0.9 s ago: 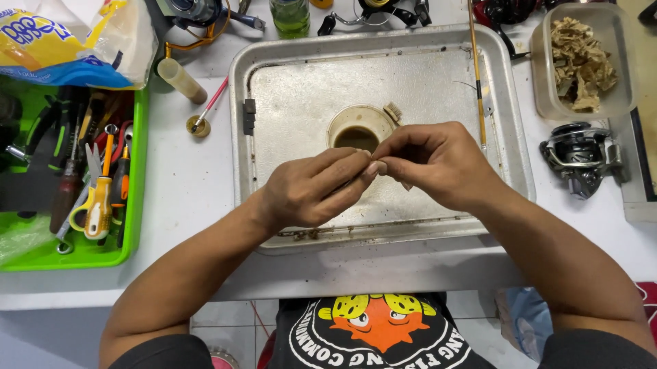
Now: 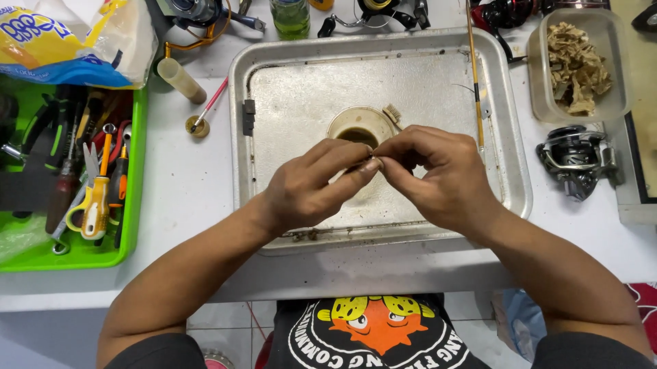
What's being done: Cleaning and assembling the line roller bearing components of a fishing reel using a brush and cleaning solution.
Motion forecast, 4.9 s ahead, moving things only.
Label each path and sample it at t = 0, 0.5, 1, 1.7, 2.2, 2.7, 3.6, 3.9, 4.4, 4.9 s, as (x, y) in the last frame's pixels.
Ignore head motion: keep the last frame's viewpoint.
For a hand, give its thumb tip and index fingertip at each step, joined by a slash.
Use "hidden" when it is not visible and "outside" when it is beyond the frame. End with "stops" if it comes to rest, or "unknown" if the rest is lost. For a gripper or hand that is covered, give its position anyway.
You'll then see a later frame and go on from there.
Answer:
small metal line roller: (372, 159) (375, 167) (377, 166) (376, 162) (374, 167) (375, 170) (377, 172) (375, 172) stops
small soiled tissue scrap: hidden hidden hidden (382, 160) (382, 167) (385, 174) (414, 163) (418, 159) (392, 164) (390, 161)
left hand: (372, 171)/(376, 172) (377, 168)/(381, 155) (371, 179)/(375, 164) (372, 168)/(375, 157) (371, 179)/(369, 156) (370, 187)/(362, 168) (370, 186)/(365, 161) (370, 187)/(369, 164) (368, 186)/(362, 169) (368, 189)/(362, 171)
right hand: (379, 160)/(376, 158) (380, 160)/(379, 156) (378, 161)/(380, 167) (390, 162)/(390, 159) (377, 176)/(384, 161) (386, 181)/(390, 170) (417, 170)/(423, 153) (421, 166)/(414, 145) (392, 177)/(400, 163) (390, 171)/(395, 160)

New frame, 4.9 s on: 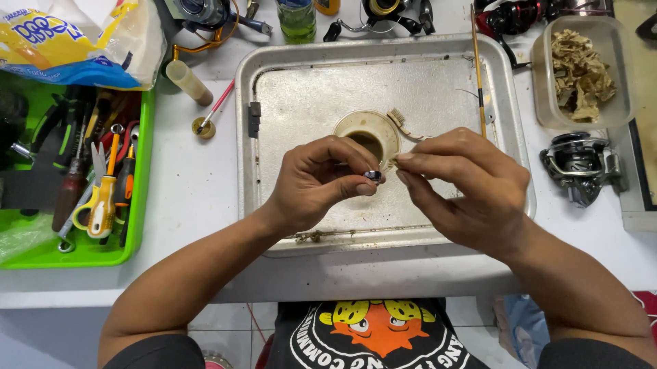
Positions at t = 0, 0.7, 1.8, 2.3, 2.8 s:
small metal line roller: (375, 175) (378, 162) (377, 159) (380, 166) (341, 143)
small soiled tissue scrap: (394, 162) (388, 161) (382, 160) (398, 137) hidden
left hand: (371, 190)/(366, 172) (371, 175)/(372, 168) (374, 171)/(373, 164) (374, 177)/(372, 168) (334, 151)/(332, 140)
right hand: (393, 171)/(399, 161) (385, 172)/(384, 165) (395, 157)/(389, 150) (406, 142)/(408, 134) unknown

